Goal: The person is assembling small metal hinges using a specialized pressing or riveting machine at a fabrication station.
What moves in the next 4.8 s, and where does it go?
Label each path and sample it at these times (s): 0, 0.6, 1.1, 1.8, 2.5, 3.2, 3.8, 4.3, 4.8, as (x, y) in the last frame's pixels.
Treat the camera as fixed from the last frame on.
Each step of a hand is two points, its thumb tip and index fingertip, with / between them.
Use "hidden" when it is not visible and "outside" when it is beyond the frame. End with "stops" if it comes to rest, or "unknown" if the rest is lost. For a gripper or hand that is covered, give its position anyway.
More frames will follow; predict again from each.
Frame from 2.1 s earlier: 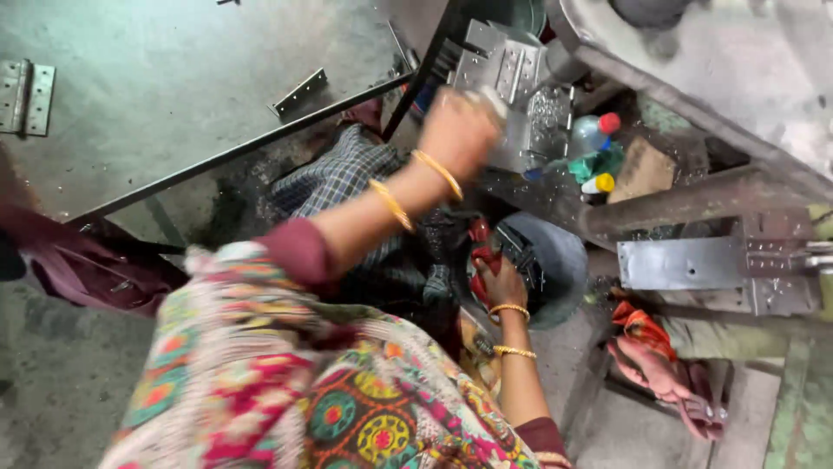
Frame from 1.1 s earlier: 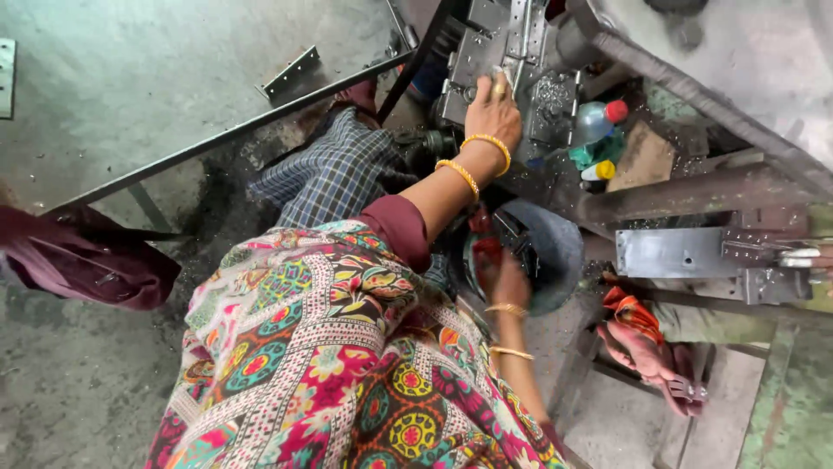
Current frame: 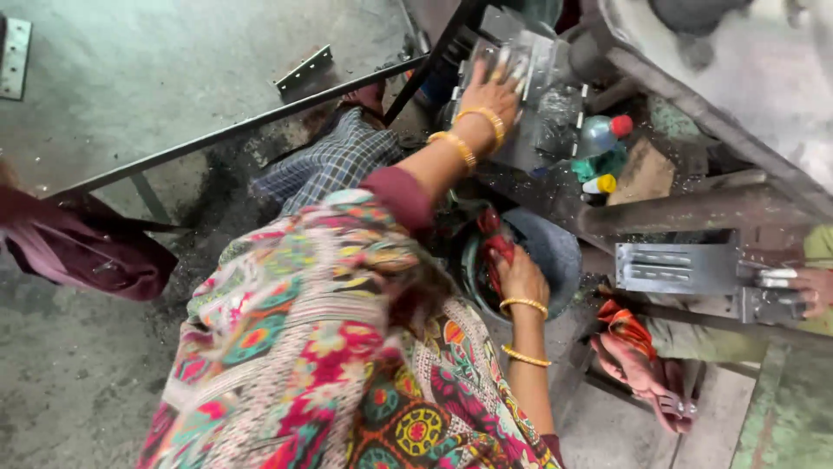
press lever handle wrapped in red cloth: (496, 246) (510, 247) (508, 229) (493, 252) (503, 236) (508, 231) (482, 249) (489, 254) (496, 260)
steel butt hinge: (512, 69) (535, 126) (511, 109) (522, 96) (515, 63) (528, 51) (528, 62) stops
steel butt hinge: (305, 73) (305, 73) (305, 73) (305, 73) (305, 73) (305, 73) (302, 63) (512, 156) (566, 156)
left hand: (512, 108)/(519, 84) (568, 142)/(560, 133) (518, 139)/(506, 131) (511, 121)/(502, 110) (521, 112)/(510, 98) (525, 90)/(514, 84) (316, 60)/(311, 54) (507, 151)/(504, 140) (528, 124)/(549, 103)
right hand: (493, 252)/(509, 250) (499, 239)/(520, 238) (510, 238)/(528, 238) (500, 267)/(516, 250) (501, 249)/(520, 248) (506, 239)/(521, 242) (478, 253)/(497, 255) (495, 187)/(488, 177) (536, 189)/(572, 177)

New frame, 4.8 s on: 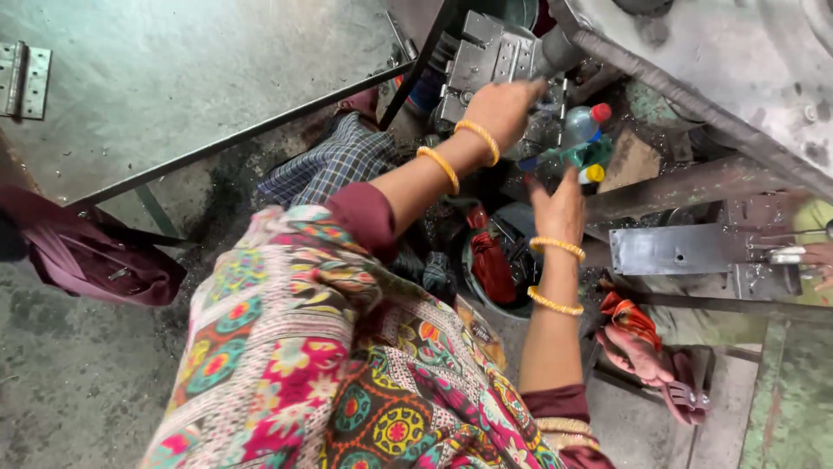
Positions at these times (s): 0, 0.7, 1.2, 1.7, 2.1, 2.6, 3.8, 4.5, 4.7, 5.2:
press lever handle wrapped in red cloth: (489, 258) (479, 249) (480, 253) (486, 249) (478, 252) (475, 253) (494, 234) (482, 257) (490, 235) (490, 230)
steel butt hinge: (514, 61) (506, 48) (511, 39) hidden hidden hidden hidden hidden hidden hidden
steel butt hinge: (548, 150) (491, 96) (497, 90) (498, 76) (500, 75) (505, 60) (495, 124) (501, 116) (491, 106) (492, 84)
left hand: (512, 125)/(530, 104) (494, 126)/(485, 115) (499, 120)/(489, 116) (497, 111)/(492, 98) (499, 117)/(489, 100) (502, 101)/(491, 92) (520, 133)/(513, 133) (488, 142)/(477, 149) (487, 139)/(475, 142) (494, 125)/(482, 125)
right hand: (523, 187)/(558, 173) (483, 264)/(506, 256) (486, 273)/(506, 259) (491, 265)/(509, 253) (480, 272)/(500, 261) (473, 269)/(498, 263) (493, 243)/(517, 240) (471, 268)/(494, 264) (489, 255)/(509, 253) (494, 251)/(509, 251)

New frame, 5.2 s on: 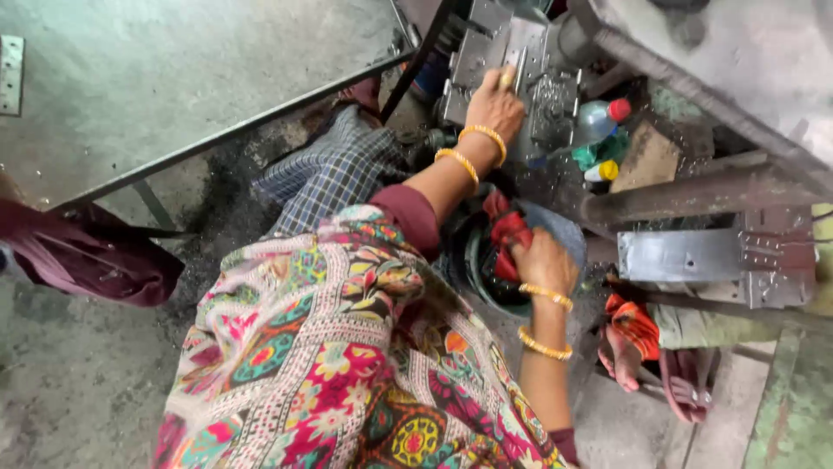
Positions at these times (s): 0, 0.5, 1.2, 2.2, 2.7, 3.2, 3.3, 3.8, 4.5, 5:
press lever handle wrapped in red cloth: (506, 231) (501, 238) (496, 258) (492, 249) (490, 244) (539, 298) (539, 298) (539, 298) (515, 264) (501, 275)
steel butt hinge: (513, 76) (520, 55) (533, 75) (533, 75) (533, 75) (533, 75) (533, 75) (533, 75) (528, 76) (533, 72)
steel butt hinge: hidden hidden hidden hidden (297, 48) (437, 89) (473, 144) (541, 184) (512, 130) (517, 126)
left hand: (513, 119)/(500, 119) (513, 104)/(501, 93) outside outside (315, 63)/(307, 20) (456, 113)/(443, 87) (479, 150)/(471, 125) (524, 166)/(546, 149) (516, 159)/(502, 156) (511, 163)/(496, 162)
right hand: (508, 251)/(523, 250) (499, 256)/(516, 251) (502, 262)/(516, 258) (518, 301)/(523, 289) (493, 255)/(516, 256) (474, 183)/(480, 161) (480, 189)/(481, 170) (538, 216)/(545, 197) (506, 277)/(525, 267) (490, 275)/(512, 267)

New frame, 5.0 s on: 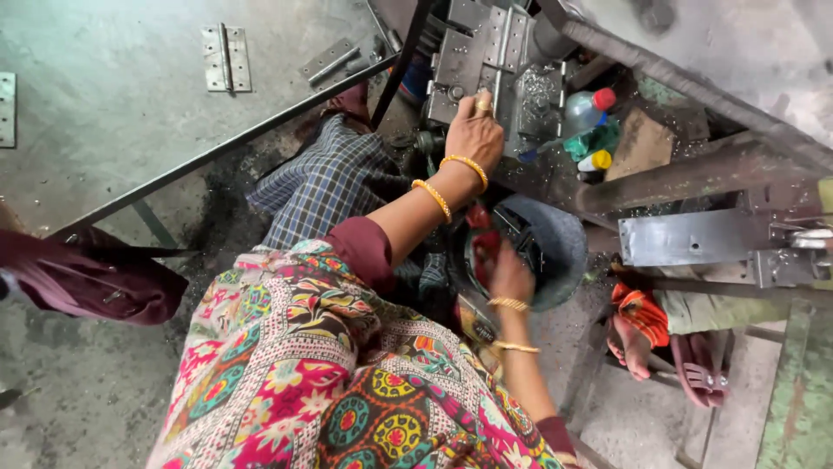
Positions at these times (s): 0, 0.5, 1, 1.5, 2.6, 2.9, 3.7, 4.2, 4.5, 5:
press lever handle wrapped in red cloth: (483, 245) (481, 247) (481, 246) (476, 255) (493, 227) (484, 243) (486, 250) (484, 244) (470, 244) (474, 235)
steel butt hinge: (495, 96) (500, 81) (507, 70) (504, 54) (490, 103) (496, 99) (507, 83) (506, 67) (497, 44) (510, 44)
steel butt hinge: (329, 63) (329, 63) (329, 63) (329, 63) (329, 63) (329, 63) (329, 63) (329, 63) (329, 63) (343, 53)
left hand: (492, 134)/(477, 135) (497, 120)/(486, 119) (496, 100)/(490, 96) (493, 94)/(487, 85) (498, 138)/(485, 136) (496, 137)/(482, 137) (496, 122)/(482, 129) (497, 111)/(489, 110) (498, 92)/(489, 84) (338, 61)/(323, 11)
right hand: (482, 251)/(504, 242) (483, 257)/(507, 243) (482, 253)/(498, 246) (477, 260)/(500, 253) (500, 243)/(517, 235) (486, 252)/(505, 241) (486, 255)/(505, 247) (491, 248)/(508, 247) (479, 247)/(505, 235) (483, 246)/(508, 242)

